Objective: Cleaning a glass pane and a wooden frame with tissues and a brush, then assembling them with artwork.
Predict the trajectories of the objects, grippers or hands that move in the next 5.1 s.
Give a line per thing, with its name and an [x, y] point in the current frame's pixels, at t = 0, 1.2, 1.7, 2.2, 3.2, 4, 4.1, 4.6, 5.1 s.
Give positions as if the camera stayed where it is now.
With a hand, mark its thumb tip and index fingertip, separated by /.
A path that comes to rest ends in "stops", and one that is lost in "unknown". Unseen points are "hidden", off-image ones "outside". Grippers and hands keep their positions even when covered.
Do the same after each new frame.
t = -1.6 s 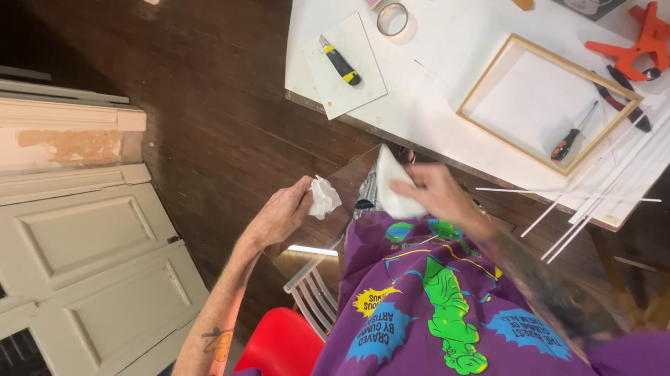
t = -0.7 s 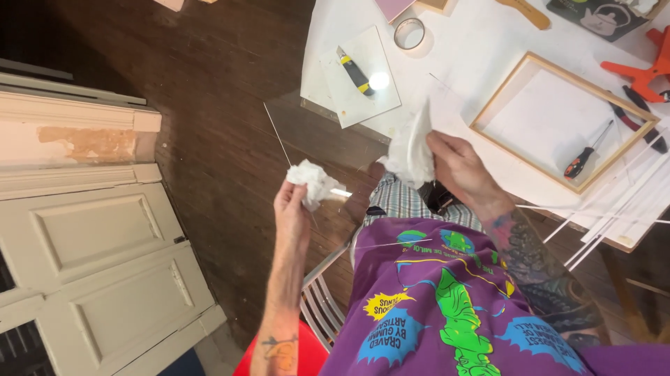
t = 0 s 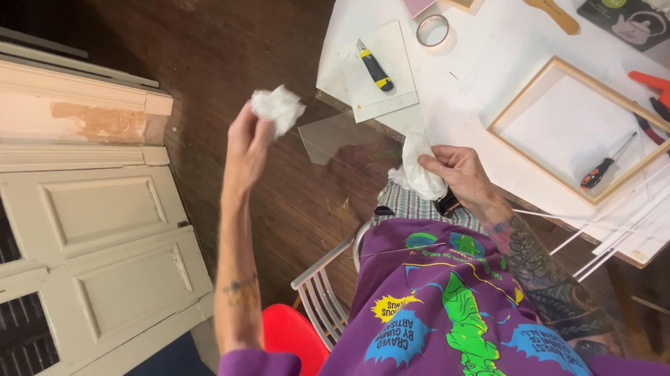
clear glass pane: [361, 172] [369, 175] [368, 175] [373, 132] [377, 187] [378, 195] [375, 200] [376, 192] [400, 190]
small crumpled white tissue: [277, 109] [364, 124] [338, 117] [283, 94] [284, 138] [381, 162] [383, 167] [373, 165] [364, 157]
large folded white tissue: [420, 168] [419, 176] [428, 222] [481, 179] [445, 187] [437, 161] [437, 182] [431, 174] [456, 231]
left hand: [274, 116]/[280, 110] [349, 121]/[354, 115] [328, 117]/[330, 115] [270, 107]/[275, 90] [284, 146]/[289, 136] [376, 165]/[376, 162] [372, 164]/[373, 163] [368, 166]/[367, 166] [358, 163]/[358, 163]
right hand: [418, 158]/[415, 155] [414, 163]/[418, 161] [423, 221]/[423, 215] [497, 151]/[501, 154] [442, 186]/[444, 181] [436, 156]/[437, 155] [438, 179]/[438, 178] [429, 169]/[429, 169] [458, 237]/[457, 228]

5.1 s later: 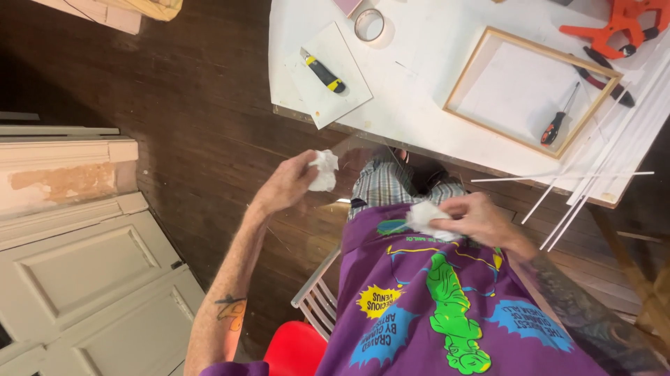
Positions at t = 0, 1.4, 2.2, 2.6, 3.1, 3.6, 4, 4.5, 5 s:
clear glass pane: [366, 193] [352, 173] [343, 178] [345, 174] [341, 174] [344, 176] [347, 175] [346, 174] [341, 177]
small crumpled white tissue: [323, 170] [311, 180] [328, 133] [324, 121] [336, 127] [337, 135] [340, 121] [334, 134] [337, 136]
large folded white tissue: [430, 220] [385, 146] [375, 151] [375, 150] [370, 132] [366, 107] [368, 101] [368, 116] [401, 215]
left hand: [318, 178]/[319, 177] [304, 183]/[307, 171] [316, 124]/[321, 123] [320, 117]/[320, 107] [322, 125]/[322, 125] [321, 125]/[329, 122] [325, 122]/[333, 119] [323, 119]/[331, 116] [317, 117]/[319, 107]
right hand: [433, 226]/[431, 217] [388, 139]/[384, 138] [378, 146]/[373, 144] [378, 145]/[374, 146] [364, 136]/[370, 131] [359, 104]/[363, 105] [361, 95]/[366, 94] [364, 109]/[367, 109] [401, 217]/[402, 218]

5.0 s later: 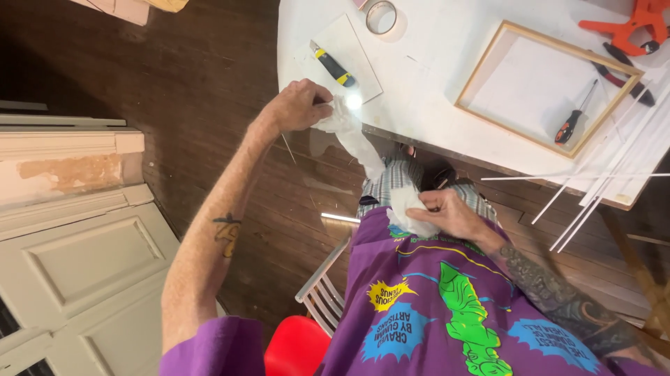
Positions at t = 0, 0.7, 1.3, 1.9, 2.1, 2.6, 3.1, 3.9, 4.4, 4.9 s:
clear glass pane: [351, 172] [342, 172] [348, 170] [348, 171] [348, 170] [349, 171] [350, 176] [336, 185] [342, 151] [296, 109]
small crumpled white tissue: [348, 131] [308, 117] [307, 112] [299, 121] [306, 126] [318, 125] [326, 128] [321, 134] [264, 119] [217, 167]
large folded white tissue: [410, 212] [421, 210] [425, 213] [425, 214] [424, 213] [424, 214] [422, 213] [406, 202] [444, 180] [425, 134]
left hand: [327, 110]/[330, 101] [294, 96]/[305, 102] [290, 80]/[274, 93] [307, 99]/[302, 97] [311, 101]/[301, 108] [288, 104]/[312, 107] [309, 122]/[315, 111] [303, 122]/[309, 118] [231, 121]/[226, 123] [209, 174]/[206, 176]
right hand: [411, 215]/[412, 215] [421, 212]/[423, 218] [425, 216]/[416, 212] [424, 217]/[417, 214] [426, 217]/[422, 207] [427, 217]/[423, 210] [423, 217]/[421, 211] [403, 205]/[403, 200] [448, 183]/[446, 174] [446, 122]/[430, 119]

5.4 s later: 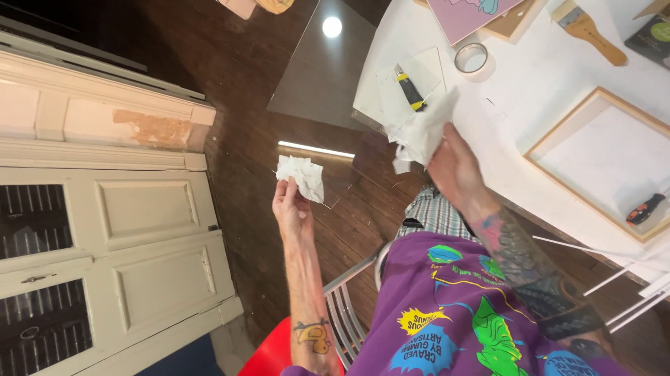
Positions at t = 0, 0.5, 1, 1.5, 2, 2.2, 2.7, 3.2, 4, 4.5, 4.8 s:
clear glass pane: [351, 104] [343, 105] [369, 118] [399, 125] [400, 126] [399, 130] [396, 124] [387, 114] [396, 112] [402, 130] [401, 135]
small crumpled white tissue: [301, 176] [311, 188] [339, 192] [361, 199] [366, 204] [367, 208] [371, 207] [372, 201] [375, 202] [376, 206] [381, 207]
large folded white tissue: [422, 131] [401, 115] [433, 125] [446, 136] [448, 133] [447, 134] [451, 129] [496, 39] [465, 25] [389, 112] [365, 143]
left hand: [293, 178]/[290, 180] [302, 193]/[300, 195] [330, 200]/[329, 201] [352, 204]/[350, 202] [360, 212]/[357, 204] [364, 214]/[360, 206] [366, 213]/[364, 206] [369, 209]/[366, 205] [371, 208]/[369, 202] [370, 210]/[369, 208] [377, 211]/[376, 208]
right hand: [447, 119]/[417, 111] [423, 116]/[407, 107] [455, 123]/[436, 109] [447, 141]/[440, 133] [451, 132]/[442, 134] [448, 133]/[440, 134] [453, 128]/[442, 129] [515, 63]/[533, 4] [404, 144]/[389, 135] [395, 129]/[387, 123] [372, 155]/[360, 154]

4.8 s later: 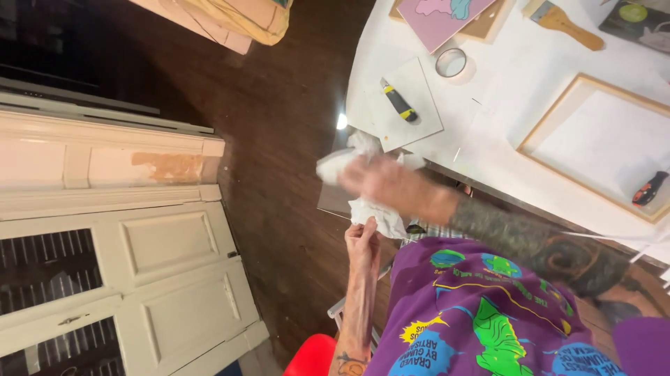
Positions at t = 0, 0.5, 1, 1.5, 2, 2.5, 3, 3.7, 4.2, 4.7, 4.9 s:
clear glass pane: [389, 146] [398, 137] [413, 166] [440, 154] [410, 159] [450, 135] [466, 117] [497, 100] [504, 100] [509, 101] [511, 101]
small crumpled white tissue: [379, 218] [379, 216] [372, 209] [393, 181] [381, 184] [404, 154] [442, 127] [466, 100] [480, 101] stops
large folded white tissue: [348, 160] [386, 55] outside [650, 239] outside outside [662, 216] [654, 208] [651, 209] [648, 211] [648, 214]
light wooden frame: [607, 146] [607, 146] [607, 146] [607, 146] [619, 151] [627, 145] [605, 146] stops
left hand: [375, 223]/[374, 220] [379, 221]/[376, 228] [371, 219]/[371, 217] [390, 181]/[378, 191] [379, 186]/[362, 196] [400, 154]/[401, 154] [446, 115]/[445, 120] [471, 97]/[463, 96] [477, 100]/[474, 104] [478, 101]/[469, 99] [481, 101]/[475, 104]
right hand: [356, 171]/[344, 171] [409, 78]/[387, 63] [629, 37]/[633, 15] outside outside outside outside [669, 173]/outside stops

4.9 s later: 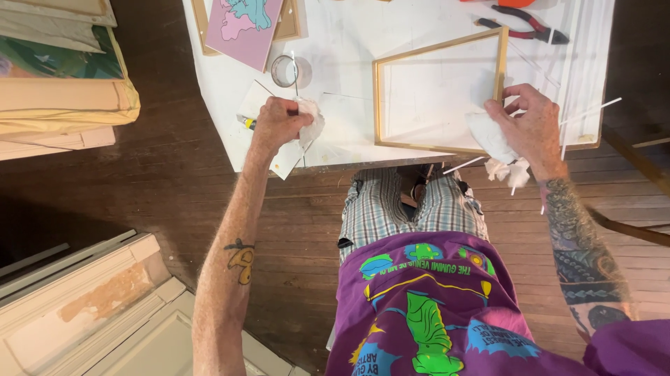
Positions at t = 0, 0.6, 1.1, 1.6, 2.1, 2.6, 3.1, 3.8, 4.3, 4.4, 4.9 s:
clear glass pane: [333, 108] [337, 104] [341, 102] [346, 102] [345, 101] [344, 100] [345, 97] [350, 97] [364, 97] [367, 96] [379, 95]
small crumpled white tissue: [310, 121] [315, 116] [318, 113] [326, 113] [326, 112] [326, 125] [323, 111] [330, 111] [358, 105] [363, 106] [381, 102]
large folded white tissue: [494, 142] [488, 141] [490, 141] [487, 140] [483, 144] [481, 146] [480, 146] [469, 141] [451, 153] [447, 159] [417, 160]
light wooden frame: [440, 92] [438, 93] [439, 93] [438, 92] [435, 90] [433, 91] [434, 91] [429, 89] [415, 92] [408, 92] [388, 89]
left hand: [308, 122]/[305, 128] [312, 117]/[306, 125] [314, 115]/[302, 118] [319, 117]/[315, 122] [319, 114]/[314, 123] [322, 111]/[320, 112] [320, 106]/[319, 107] [331, 109]/[326, 107] [362, 105]/[355, 111] [365, 104]/[357, 111] [388, 104]/[380, 107]
right hand: [487, 104]/[497, 98] [485, 105]/[497, 98] [484, 106]/[496, 100] [483, 103]/[495, 97] [479, 102]/[491, 96] [472, 104]/[487, 99] [472, 103]/[487, 98] [464, 101]/[479, 97] [444, 119]/[456, 83] [440, 123]/[450, 81] [404, 124]/[405, 83]

